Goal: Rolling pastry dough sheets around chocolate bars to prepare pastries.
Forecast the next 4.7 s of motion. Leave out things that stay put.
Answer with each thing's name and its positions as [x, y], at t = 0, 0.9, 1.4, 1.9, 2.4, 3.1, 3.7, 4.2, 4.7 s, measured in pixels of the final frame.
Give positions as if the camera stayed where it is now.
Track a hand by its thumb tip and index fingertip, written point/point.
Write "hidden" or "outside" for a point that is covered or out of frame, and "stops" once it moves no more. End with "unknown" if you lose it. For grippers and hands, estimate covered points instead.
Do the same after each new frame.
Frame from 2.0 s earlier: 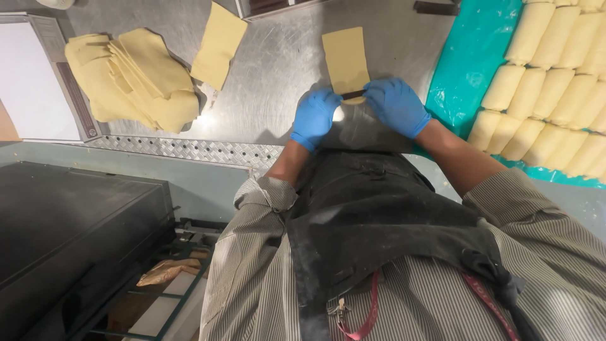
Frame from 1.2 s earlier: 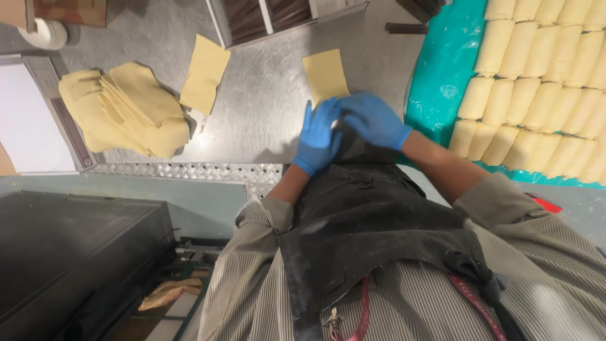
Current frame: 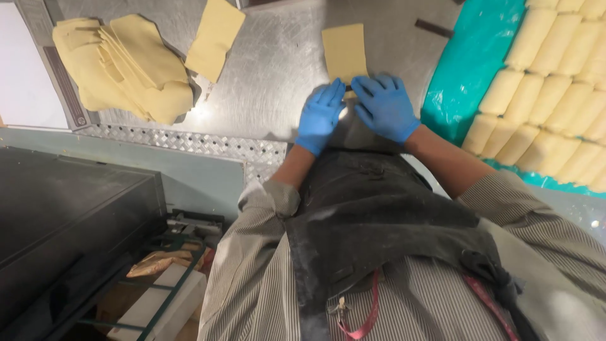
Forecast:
pastry dough sheet: [345, 57] [347, 60] [349, 59] [348, 63] [339, 61] outside outside outside outside
left hand: [346, 103]/[345, 84] [346, 91]/[351, 76] [343, 97]/[345, 76] [348, 85]/[347, 68] [314, 76]/[307, 58] [292, 96]/[294, 89] [307, 95]/[312, 88] [286, 101]/[288, 92] [205, 59]/[188, 44]
right hand: [355, 105]/[353, 87] [362, 93]/[355, 76] [364, 85]/[361, 75] [358, 81]/[356, 68] [353, 75]/[338, 52] outside unknown

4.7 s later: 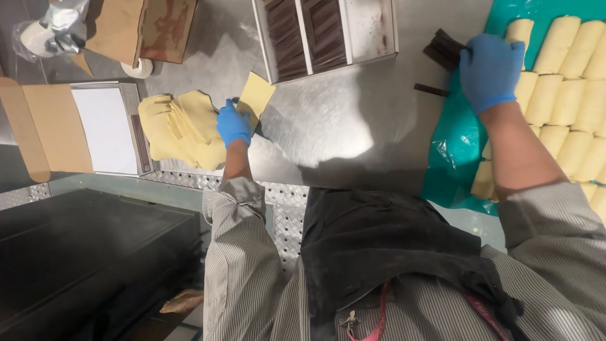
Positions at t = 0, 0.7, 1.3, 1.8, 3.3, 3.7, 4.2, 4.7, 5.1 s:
pastry dough sheet: [519, 36] [477, 48] stops
pastry dough sheet: [255, 98] [339, 109] [358, 119] [358, 119] [362, 121] stops
chocolate bar: hidden [423, 123] [369, 146] [358, 144] hidden hidden hidden hidden hidden
chocolate bar: [431, 90] [431, 90] [431, 90] [431, 90] [431, 90] [423, 100] [418, 115] [405, 179] [371, 147]
left hand: [243, 113]/[231, 103] [336, 120]/[330, 110] [336, 151]/[335, 145] [348, 145]/[349, 140] [372, 174]/[372, 145] [345, 160]/[340, 139] [344, 156]/[343, 139] [334, 143]/[340, 136] [334, 141]/[339, 134]
right hand: [469, 48]/[473, 53] [443, 131]/[431, 120] [378, 148]/[374, 140] [367, 142]/[363, 139] [429, 94]/[434, 74] [435, 103]/[435, 94] [425, 119]/[425, 114] [410, 191]/[411, 175] [381, 151]/[376, 144]

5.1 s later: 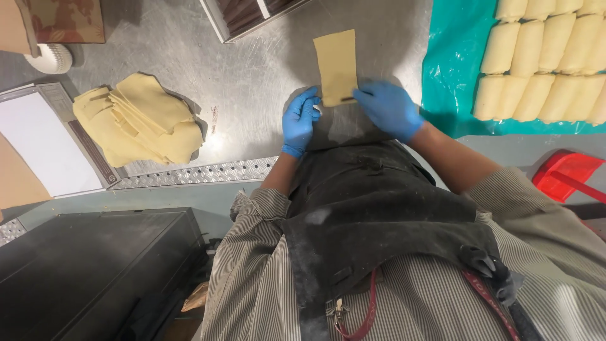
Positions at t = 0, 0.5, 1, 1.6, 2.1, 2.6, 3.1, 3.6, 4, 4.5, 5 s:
pastry dough sheet: [336, 67] [336, 67] [335, 62] [339, 57] [342, 56] [343, 59] [341, 44] [305, 88] outside hidden hidden
chocolate bar: [351, 99] [330, 97] [339, 91] hidden hidden hidden hidden hidden hidden hidden hidden
left hand: [309, 98]/[314, 90] [321, 102]/[322, 89] [333, 103]/[329, 87] [332, 93]/[332, 78] [332, 85]/[335, 74] [338, 85]/[340, 67] [315, 72]/[308, 49] [272, 63]/[304, 52] [370, 91]/[357, 51] [370, 100]/[362, 59] [369, 96]/[364, 54]
right hand: [363, 102]/[357, 94] [343, 100]/[336, 92] [350, 97]/[346, 87] [351, 80]/[349, 77] [352, 82]/[349, 74] [350, 84]/[345, 64] [341, 96]/[325, 49] [308, 86]/[314, 70] outside unknown

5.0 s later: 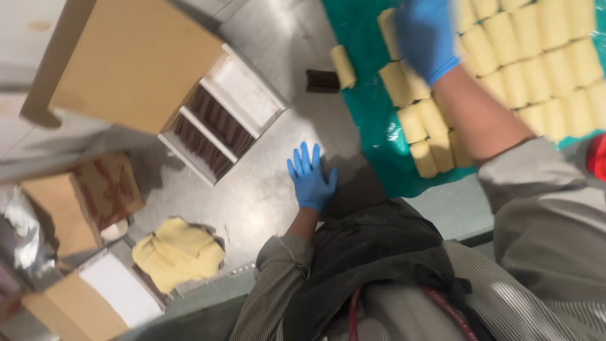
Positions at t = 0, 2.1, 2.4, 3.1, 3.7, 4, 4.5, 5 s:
bunch of dough sheets: hidden hidden hidden hidden [198, 226] [206, 214] [210, 218] [222, 225]
left hand: [335, 171]/[315, 147] [332, 174]/[313, 152] [335, 174]/[316, 151] [334, 159]/[318, 141] [225, 220]/[195, 230] [222, 214]/[195, 223] [232, 209]/[223, 213] [230, 217]/[219, 212]

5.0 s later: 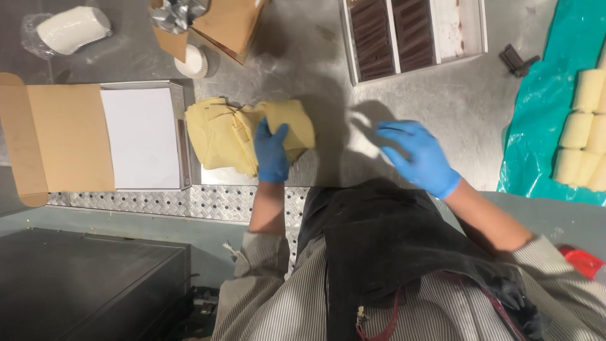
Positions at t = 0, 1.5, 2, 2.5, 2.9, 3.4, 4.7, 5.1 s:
pastry dough sheet: hidden [355, 128] [470, 133] [442, 102] [414, 102] [406, 108] [402, 108] [402, 102]
pastry dough sheet: hidden [406, 120] [406, 120] [390, 115] [322, 94] stops
bunch of dough sheets: [285, 125] [341, 110] [304, 101] [298, 83] stops
left hand: [287, 127]/[276, 116] [338, 126]/[330, 104] [285, 110]/[263, 86] [353, 123]/[351, 118] [286, 112]/[273, 98] [387, 88]/[382, 89] [390, 134]/[387, 118] [391, 133]/[386, 133]
right hand: [379, 146]/[376, 130] [359, 117]/[351, 114] [483, 141]/[486, 132] [446, 146]/[445, 146] [481, 58]/[481, 41] [485, 64]/[482, 51] [417, 130]/[413, 128] [410, 134]/[412, 130]

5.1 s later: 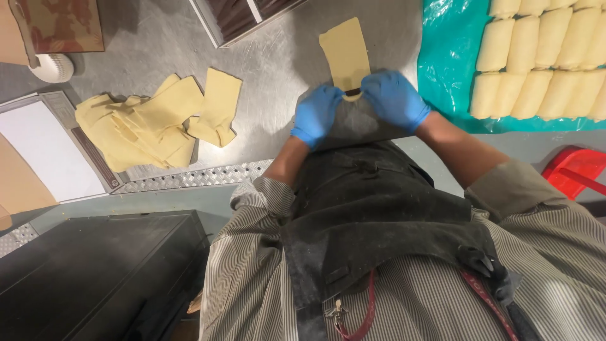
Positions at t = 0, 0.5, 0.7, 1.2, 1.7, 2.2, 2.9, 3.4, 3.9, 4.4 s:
chocolate bar: hidden hidden hidden outside [352, 89] [354, 87] hidden hidden hidden hidden
left hand: [341, 97]/[336, 97] [360, 120]/[354, 88] [354, 120]/[352, 89] [342, 124]/[333, 94] [337, 108]/[336, 83] [351, 104]/[349, 82] [351, 107]/[354, 90] [349, 94]/[346, 79] [348, 88]/[351, 68] [321, 84]/[313, 65]
right hand: [361, 96]/[364, 89] [364, 110]/[360, 91] [364, 112]/[359, 90] outside [367, 87]/[362, 84] [360, 82]/[358, 80] [356, 91]/[361, 87] [364, 90]/[356, 72] [355, 86]/[356, 75] [337, 94]/[333, 55]

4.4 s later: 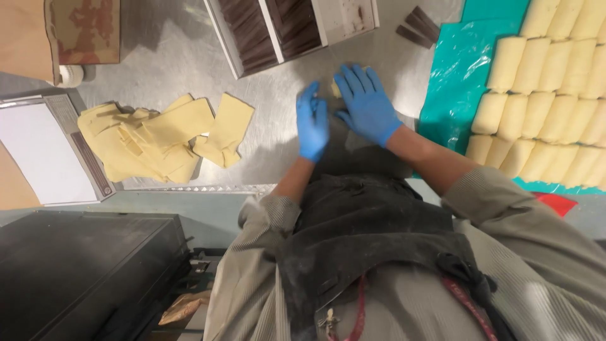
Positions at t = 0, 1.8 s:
left hand: [324, 101]/[317, 83] [378, 125]/[379, 83]
right hand: [338, 111]/[337, 75] outside

